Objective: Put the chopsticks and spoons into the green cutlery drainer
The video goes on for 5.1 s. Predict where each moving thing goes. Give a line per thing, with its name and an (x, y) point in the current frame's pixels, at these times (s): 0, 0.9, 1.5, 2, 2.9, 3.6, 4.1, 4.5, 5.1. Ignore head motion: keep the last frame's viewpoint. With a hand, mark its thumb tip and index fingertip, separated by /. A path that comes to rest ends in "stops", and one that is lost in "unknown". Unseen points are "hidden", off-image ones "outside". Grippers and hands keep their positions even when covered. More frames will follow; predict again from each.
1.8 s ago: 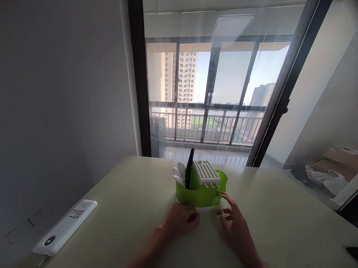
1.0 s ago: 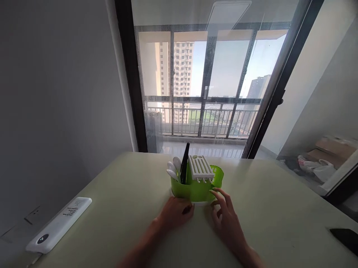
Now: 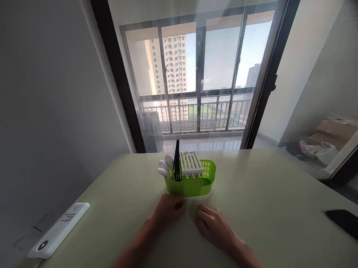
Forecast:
bunch of black chopsticks: (177, 162) (176, 161) (179, 159) (178, 152) (143, 159) (119, 214) (116, 222) (118, 222) (128, 224)
left hand: (183, 203)/(179, 212) (177, 144)/(174, 144) (182, 145)/(179, 147) (175, 137)/(172, 139) (124, 146)/(125, 147) (130, 182)/(130, 185) (137, 195)/(128, 193) (136, 191)/(129, 192) (153, 161)/(154, 157)
right hand: (199, 216)/(197, 225) (206, 214)/(203, 212) (204, 220)/(201, 216) (205, 221)/(201, 218) (202, 222)/(201, 219) stops

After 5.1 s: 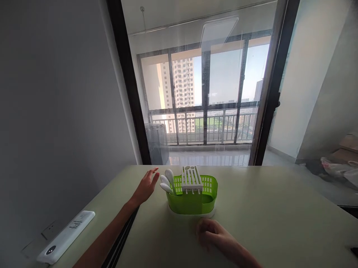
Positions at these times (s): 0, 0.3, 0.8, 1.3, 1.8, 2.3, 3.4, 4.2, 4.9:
bunch of white spoons: (167, 182) (168, 180) (171, 179) (171, 182) (172, 183) (175, 181) (171, 179) (148, 188) (143, 219)
left hand: (158, 174)/(159, 169) (172, 175)/(171, 167) (177, 178)/(176, 173) (176, 178)/(175, 180) (176, 179)/(175, 182) (181, 177)/(177, 183) (163, 162)/(166, 168) (151, 175)/(150, 182) (155, 196)/(150, 203)

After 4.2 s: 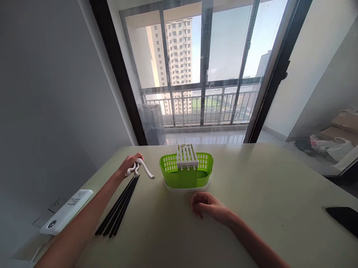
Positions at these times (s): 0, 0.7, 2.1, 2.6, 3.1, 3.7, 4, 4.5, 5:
green cutlery drainer: (187, 170) (187, 170) (187, 170) (187, 170) (187, 170) (180, 164) (160, 157) (145, 155) (145, 156)
bunch of white spoons: (140, 167) (137, 196) (136, 200) (137, 199) stops
left hand: (144, 155)/(142, 163) (149, 175)/(144, 182) (154, 177)/(147, 184) (155, 175)/(149, 179) (157, 157)/(160, 153) (185, 167)/(185, 155) (161, 154)/(160, 147) (142, 154)/(140, 144) (170, 192)/(173, 189)

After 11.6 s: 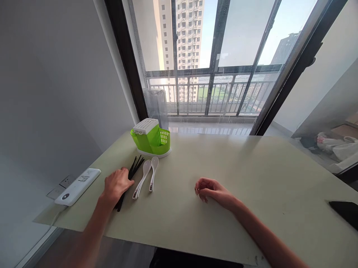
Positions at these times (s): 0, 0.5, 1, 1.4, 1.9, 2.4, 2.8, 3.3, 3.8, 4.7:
bunch of black chopsticks: (126, 183) (117, 184) (179, 194) (187, 191) (188, 191) (187, 188) stops
bunch of white spoons: (147, 176) (147, 176) (147, 176) (147, 176) (147, 176) (147, 176) (149, 173) (152, 171) (163, 169) (223, 171)
left hand: (129, 180)/(126, 178) (124, 173)/(127, 177) (187, 186)/(188, 177) (187, 184)/(191, 177) (190, 182)/(188, 173) (153, 175)/(144, 164) (149, 176)/(142, 171) (150, 177)/(148, 175) (162, 176)/(162, 174) (225, 188)/(225, 177)
right hand: (199, 192)/(198, 192) (199, 192)/(198, 191) (201, 192)/(198, 192) (202, 193)/(198, 193) (203, 193)/(198, 193) (202, 194)/(198, 194) (202, 194)/(198, 194) (202, 194)/(198, 194) (200, 191)/(197, 191) (211, 168)/(215, 161)

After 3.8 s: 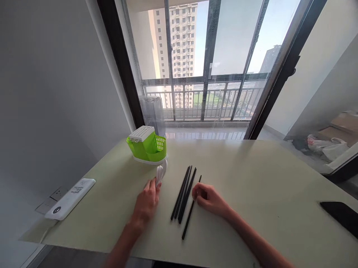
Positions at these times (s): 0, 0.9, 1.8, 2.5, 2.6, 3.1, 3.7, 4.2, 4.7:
green cutlery drainer: (147, 147) (147, 147) (147, 147) (147, 147) (147, 147) (151, 146) (183, 144) (188, 145) (202, 148)
bunch of white spoons: (159, 177) (218, 177) (213, 200) (214, 202) (215, 202) (215, 203) stops
left hand: (159, 184)/(159, 182) (222, 194)/(222, 183) (195, 192)/(197, 176) (188, 170)/(184, 157) (176, 154)/(171, 143) (157, 133)/(155, 134) (198, 128)/(191, 124) (195, 138)/(190, 131) (202, 139)/(200, 133)
right hand: (198, 199)/(194, 198) (208, 174)/(211, 167) (207, 178)/(202, 172) (202, 182)/(197, 176) (202, 182)/(197, 176) (202, 182)/(196, 177) (203, 180)/(197, 175) (202, 176)/(196, 175) (202, 177)/(197, 177)

